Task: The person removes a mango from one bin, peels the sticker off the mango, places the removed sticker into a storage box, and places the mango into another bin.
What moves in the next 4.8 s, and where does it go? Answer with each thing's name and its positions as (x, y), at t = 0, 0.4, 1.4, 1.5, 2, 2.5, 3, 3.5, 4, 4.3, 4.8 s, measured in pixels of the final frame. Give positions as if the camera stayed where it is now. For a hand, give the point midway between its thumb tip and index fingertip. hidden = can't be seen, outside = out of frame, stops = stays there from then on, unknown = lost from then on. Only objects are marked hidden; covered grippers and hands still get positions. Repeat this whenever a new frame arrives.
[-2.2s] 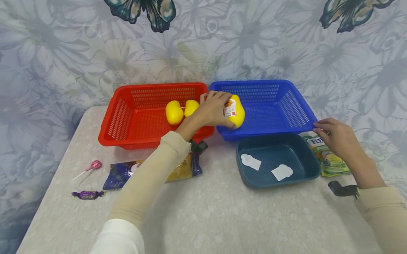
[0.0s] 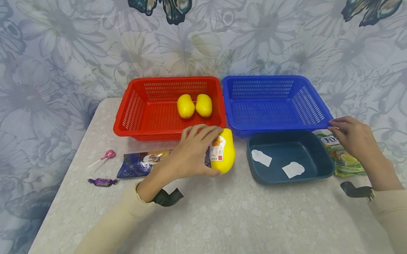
yellow mango: (222, 151) (218, 159) (212, 179) (212, 180) (210, 185) stops
white printed fruit sticker: (218, 149) (211, 157) (205, 178) (205, 179) (203, 185) (202, 185) (202, 185) (202, 186) (199, 186) stops
left hand: (217, 151) (213, 159) (206, 179) (205, 180) (203, 186) stops
right hand: (326, 126) (326, 126) (325, 126) (325, 126) (325, 126) (322, 127) (268, 142) (222, 166) (207, 175) stops

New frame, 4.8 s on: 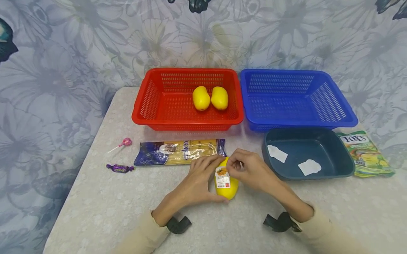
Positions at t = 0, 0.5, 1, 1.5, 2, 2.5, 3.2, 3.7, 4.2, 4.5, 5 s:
yellow mango: (226, 180) (226, 179) (227, 179) (227, 180) (227, 179) (227, 180) (226, 180) (226, 180) (225, 180) (225, 179) (219, 168)
white printed fruit sticker: (223, 177) (226, 180) (271, 150) (303, 144) (296, 154) (296, 154) (296, 154) (296, 154) hidden hidden hidden
left hand: (221, 177) (222, 179) (222, 179) (222, 179) (222, 179) (222, 179) (221, 180) (221, 180) (221, 180) (219, 179) (212, 167)
right hand: (224, 168) (230, 175) (276, 145) (303, 142) (306, 141) (293, 135) (251, 123) (237, 121) (233, 122) stops

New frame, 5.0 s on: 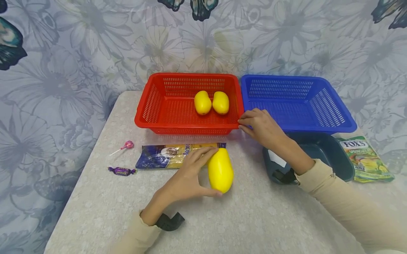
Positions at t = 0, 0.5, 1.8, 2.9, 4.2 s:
yellow mango: (221, 171) (199, 136) (184, 89) (186, 102) (185, 104)
left hand: (214, 170) (192, 137) (180, 87) (181, 98) (178, 99)

